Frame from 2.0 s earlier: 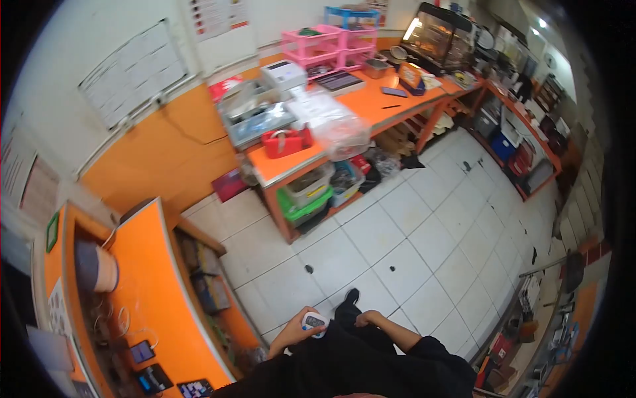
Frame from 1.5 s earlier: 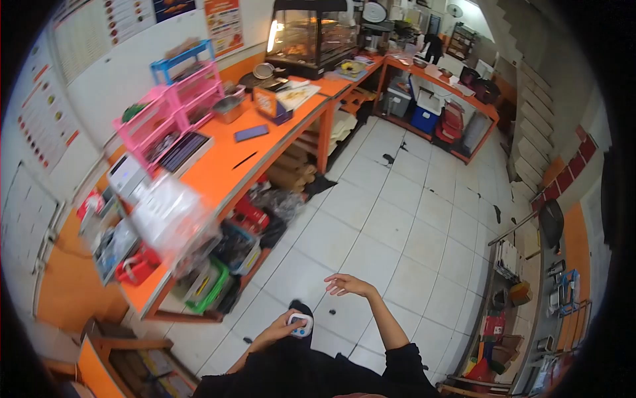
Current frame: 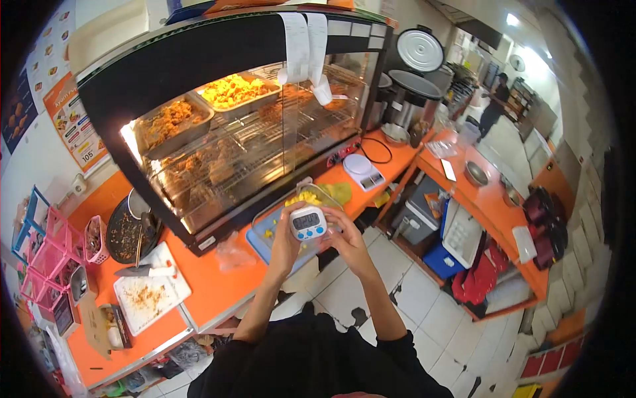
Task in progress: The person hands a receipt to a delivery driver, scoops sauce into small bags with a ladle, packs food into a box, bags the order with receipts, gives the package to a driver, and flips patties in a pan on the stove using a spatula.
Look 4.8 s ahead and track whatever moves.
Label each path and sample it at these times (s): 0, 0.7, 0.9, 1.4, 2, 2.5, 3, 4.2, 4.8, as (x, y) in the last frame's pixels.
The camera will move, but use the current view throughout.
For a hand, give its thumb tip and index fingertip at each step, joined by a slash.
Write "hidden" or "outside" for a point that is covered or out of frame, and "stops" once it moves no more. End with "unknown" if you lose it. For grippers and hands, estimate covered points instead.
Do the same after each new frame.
white digital timer with blue buttons: (308, 223) (298, 116) (305, 94) (305, 85) (304, 93) (305, 199) (252, 330) (94, 326) outside
white order receipt with QR code: (295, 47) (295, 47) (295, 47) (298, 50) (297, 52) (279, 185) (227, 347) (87, 311) (81, 328)
curled white paper receipt: hidden hidden hidden (309, 129) (312, 121) hidden hidden (77, 319) hidden
left hand: (282, 214)/(304, 206) (299, 110)/(292, 111) (309, 89)/(298, 88) (306, 74)/(300, 78) (307, 84)/(300, 87) (306, 194)/(298, 191) (245, 330)/(239, 322) (93, 322)/(93, 321) outside
right hand: (329, 231)/(326, 211) (318, 98)/(319, 83) (304, 96)/(309, 74) (317, 137)/(309, 136) (314, 111)/(309, 112) (284, 183)/(283, 186) (239, 319)/(234, 322) (76, 312)/(80, 314) (73, 314)/(66, 302)

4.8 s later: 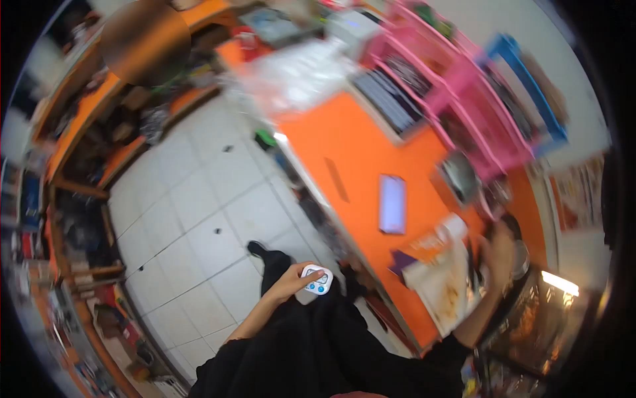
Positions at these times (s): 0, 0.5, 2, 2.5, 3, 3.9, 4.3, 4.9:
white digital timer with blue buttons: (317, 280) (120, 190) (81, 158) (82, 153) (85, 151) (46, 185) (37, 242) (93, 384)
curled white paper receipt: (264, 117) (121, 61) (71, 43) (74, 42) (74, 42) hidden hidden hidden
left hand: (322, 273)/(325, 273) (115, 185)/(122, 185) (77, 160)/(80, 159) (79, 155)/(82, 154) (82, 153)/(85, 151) (43, 187)/(46, 188) (36, 246)/(38, 249) (95, 392)/(99, 391)
right hand: (478, 237)/(491, 218) (118, 57)/(120, 51) (72, 41)/(76, 31) (75, 41)/(79, 31) (74, 41)/(79, 31) (25, 136)/(23, 132) (32, 235)/(29, 239) (86, 375)/(86, 383)

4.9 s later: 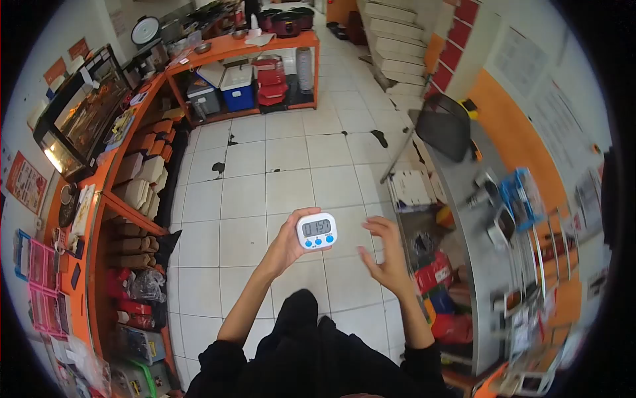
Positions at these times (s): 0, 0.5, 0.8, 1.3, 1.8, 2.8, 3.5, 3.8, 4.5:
white digital timer with blue buttons: (317, 231) (343, 79) (369, 53) (360, 22) (367, 20) outside (249, 5) (232, 11) (209, 23)
left hand: (294, 213)/(320, 210) (339, 80)/(339, 85) (343, 49)/(352, 54) (358, 25)/(359, 26) (352, 35)/(356, 33) (299, 29)/(297, 31) (268, 33)/(270, 36) (252, 36)/(253, 38) (239, 31)/(240, 33)
right hand: (366, 250)/(372, 226) (341, 90)/(340, 73) (366, 61)/(368, 53) (359, 26)/(358, 20) (365, 22)/(365, 19) (298, 2)/outside (249, 9)/(246, 8) (232, 14)/(230, 14) (209, 27)/(208, 25)

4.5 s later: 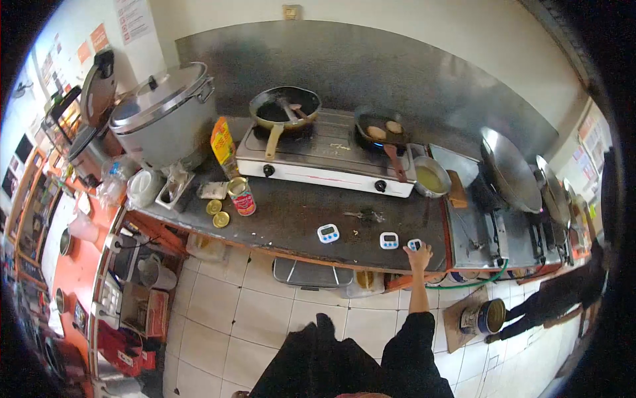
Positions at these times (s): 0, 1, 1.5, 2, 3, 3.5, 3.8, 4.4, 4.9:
white digital timer with blue buttons: (415, 246) (411, 272) hidden hidden hidden hidden hidden hidden hidden
left hand: (249, 378)/(249, 379) outside outside outside unknown
right hand: (406, 249)/(425, 241) outside outside outside outside (63, 363)/(66, 358) (55, 333)/(59, 332) (48, 276)/(52, 278) (58, 247)/(61, 248)

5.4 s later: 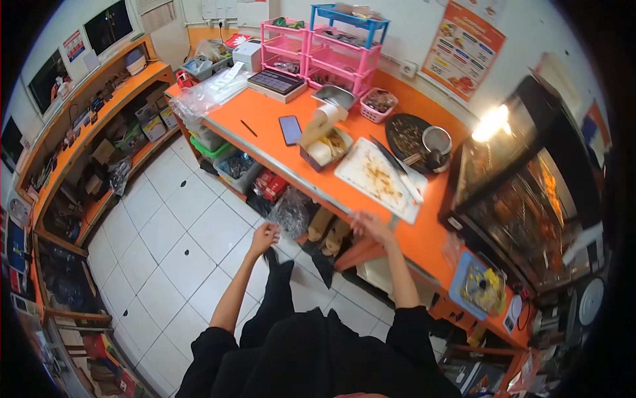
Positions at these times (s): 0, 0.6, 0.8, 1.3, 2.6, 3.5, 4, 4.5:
white order receipt with QR code: (333, 112) (326, 101) (331, 96) (300, 54) (275, 38) (268, 46) (248, 98) (258, 99)
smartphone with lit screen: (290, 129) (289, 121) (281, 108) (279, 95) stops
left hand: (275, 230)/(277, 226) (298, 134)/(285, 111) (278, 122)/(272, 102) (295, 75)/(297, 71) (282, 52)/(275, 41) (272, 59)/(264, 45) (250, 110)/(249, 93) (260, 107)/(258, 95)
right hand: (358, 218)/(352, 217) (335, 109)/(335, 108) (338, 106)/(338, 104) (302, 67)/(305, 57) (316, 64)/(312, 60) (334, 57)/(330, 54) (322, 63)/(319, 59) (291, 70)/(278, 79)

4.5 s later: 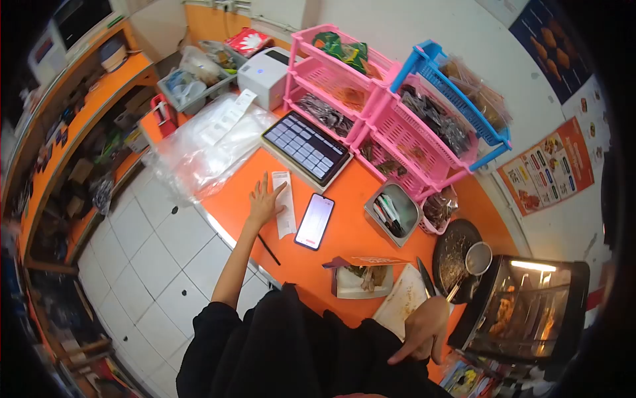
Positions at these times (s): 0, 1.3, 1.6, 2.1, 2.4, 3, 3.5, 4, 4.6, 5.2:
left hand: (285, 209)/(282, 185) outside outside unknown
right hand: (386, 331)/(356, 326) (162, 379)/(164, 375) (132, 351)/(134, 349) unknown

